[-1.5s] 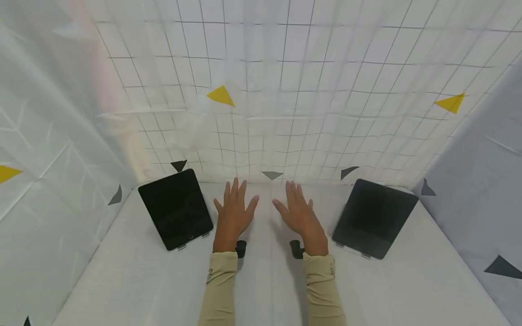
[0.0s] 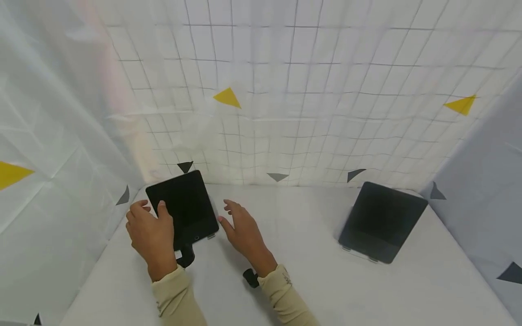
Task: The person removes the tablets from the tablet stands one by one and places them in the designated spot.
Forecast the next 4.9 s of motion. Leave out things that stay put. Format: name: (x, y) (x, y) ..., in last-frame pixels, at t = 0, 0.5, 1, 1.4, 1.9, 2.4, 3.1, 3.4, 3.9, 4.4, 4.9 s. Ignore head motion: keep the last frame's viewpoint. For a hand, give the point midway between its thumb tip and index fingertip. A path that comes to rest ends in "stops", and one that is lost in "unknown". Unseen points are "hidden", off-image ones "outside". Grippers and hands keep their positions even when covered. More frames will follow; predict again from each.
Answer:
black tablet: (183, 209) (182, 209) (182, 210) (189, 209) (193, 209) (206, 203) (240, 210) (247, 217) (252, 227) (253, 234) (251, 236)
left hand: (157, 204) (156, 210) (155, 211) (165, 203) (169, 202) (181, 197) (217, 197) (225, 201) (232, 210) (235, 216) (236, 223)
right hand: (226, 210) (219, 220) (219, 218) (221, 216) (224, 217) (238, 206) (272, 213) (276, 219) (281, 226) (281, 234) (278, 238)

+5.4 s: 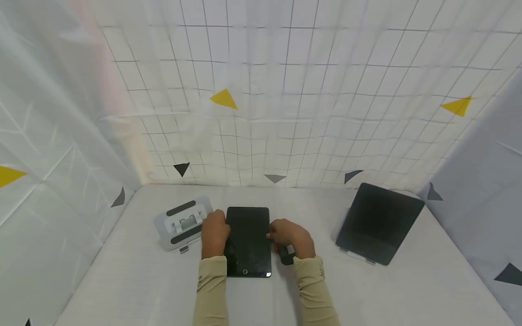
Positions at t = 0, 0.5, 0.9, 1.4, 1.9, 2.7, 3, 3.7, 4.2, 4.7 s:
black tablet: (379, 224) (379, 224) (379, 224) (379, 224) (379, 224) (379, 224) (380, 225) (379, 227) (373, 226) (363, 222)
left hand: (229, 226) (231, 226) (247, 210) (299, 208) (331, 222) (344, 235) (340, 237) (343, 235) (343, 233) (338, 230)
right hand: (275, 240) (275, 240) (290, 214) (360, 195) (407, 210) (416, 234) (421, 235) (421, 229) (413, 223) (400, 217)

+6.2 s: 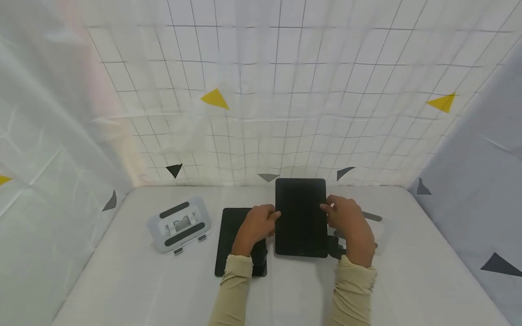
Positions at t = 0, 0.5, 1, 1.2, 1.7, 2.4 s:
black tablet: (301, 217) (295, 232) (293, 238) stops
left hand: (285, 217) (280, 230) (277, 235) (277, 236) stops
right hand: (329, 209) (323, 223) (321, 229) stops

